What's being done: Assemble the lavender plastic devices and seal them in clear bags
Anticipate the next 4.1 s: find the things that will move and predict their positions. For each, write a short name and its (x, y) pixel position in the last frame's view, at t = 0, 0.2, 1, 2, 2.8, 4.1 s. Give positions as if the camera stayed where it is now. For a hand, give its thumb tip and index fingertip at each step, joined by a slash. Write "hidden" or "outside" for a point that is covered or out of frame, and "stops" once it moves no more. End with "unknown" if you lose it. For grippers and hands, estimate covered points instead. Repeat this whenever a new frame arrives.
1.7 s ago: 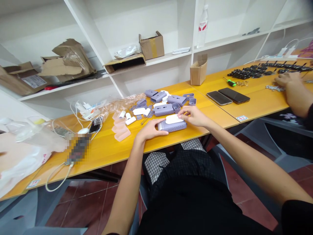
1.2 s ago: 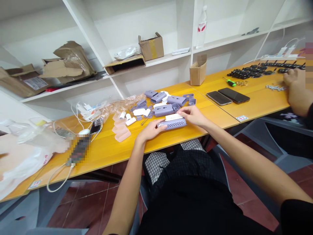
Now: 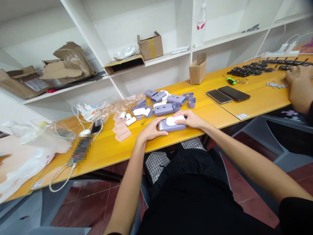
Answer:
left hand: (169, 134)/(168, 119) (169, 133)/(168, 118) (169, 133)/(167, 118) (168, 134)/(167, 119) (168, 133)/(167, 121) (157, 125)/(158, 119)
right hand: (174, 123)/(172, 119) (174, 122)/(171, 118) (179, 126)/(172, 115) (182, 123)/(178, 116) (180, 123)/(176, 117) (183, 118)/(180, 111)

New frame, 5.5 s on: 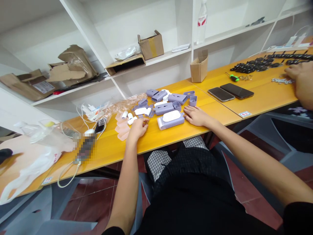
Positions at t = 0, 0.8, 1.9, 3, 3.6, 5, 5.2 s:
long metal coil spring: (144, 121) (167, 117) (167, 122) (177, 121) (180, 118) (180, 119) (178, 120)
small lavender plastic insert: hidden hidden (153, 122) (168, 125) stops
left hand: (147, 126)/(150, 122) (168, 118)/(168, 118) (150, 126)/(153, 125) (171, 128)/(169, 122) stops
right hand: (184, 117)/(181, 111) (167, 125)/(162, 117) (166, 119)/(165, 121) (175, 114)/(179, 115) (172, 126)/(178, 119) (172, 125)/(170, 122) (172, 126)/(169, 123)

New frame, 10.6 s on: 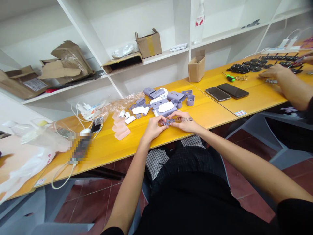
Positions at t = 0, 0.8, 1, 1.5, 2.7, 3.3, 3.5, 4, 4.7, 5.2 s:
long metal coil spring: (182, 119) (181, 120) (180, 120) (179, 120) (177, 119) (176, 122) (176, 121) (179, 118) (181, 118) (183, 116)
left hand: (169, 126)/(166, 124) (169, 128)/(167, 124) (168, 128)/(167, 124) (168, 127)/(167, 124) (168, 128)/(167, 124) (169, 127)/(167, 125) (169, 127)/(167, 125) (170, 127)/(168, 126) (172, 127)/(169, 125) (171, 120)/(169, 119)

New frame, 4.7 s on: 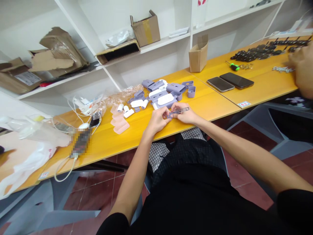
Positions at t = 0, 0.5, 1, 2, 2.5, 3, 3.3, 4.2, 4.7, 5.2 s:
long metal coil spring: (180, 110) (184, 108) (183, 108) (185, 108) (186, 109) (187, 107) (186, 108) (182, 109) (180, 109) (181, 105)
left hand: (171, 120)/(169, 117) (171, 113)/(169, 111) (169, 111)/(168, 111) (173, 113)/(172, 113) (173, 114)/(172, 115) (175, 115)/(172, 114) (174, 113)/(172, 114) (170, 111)/(166, 112) (173, 114)/(169, 109) (172, 112)/(169, 109)

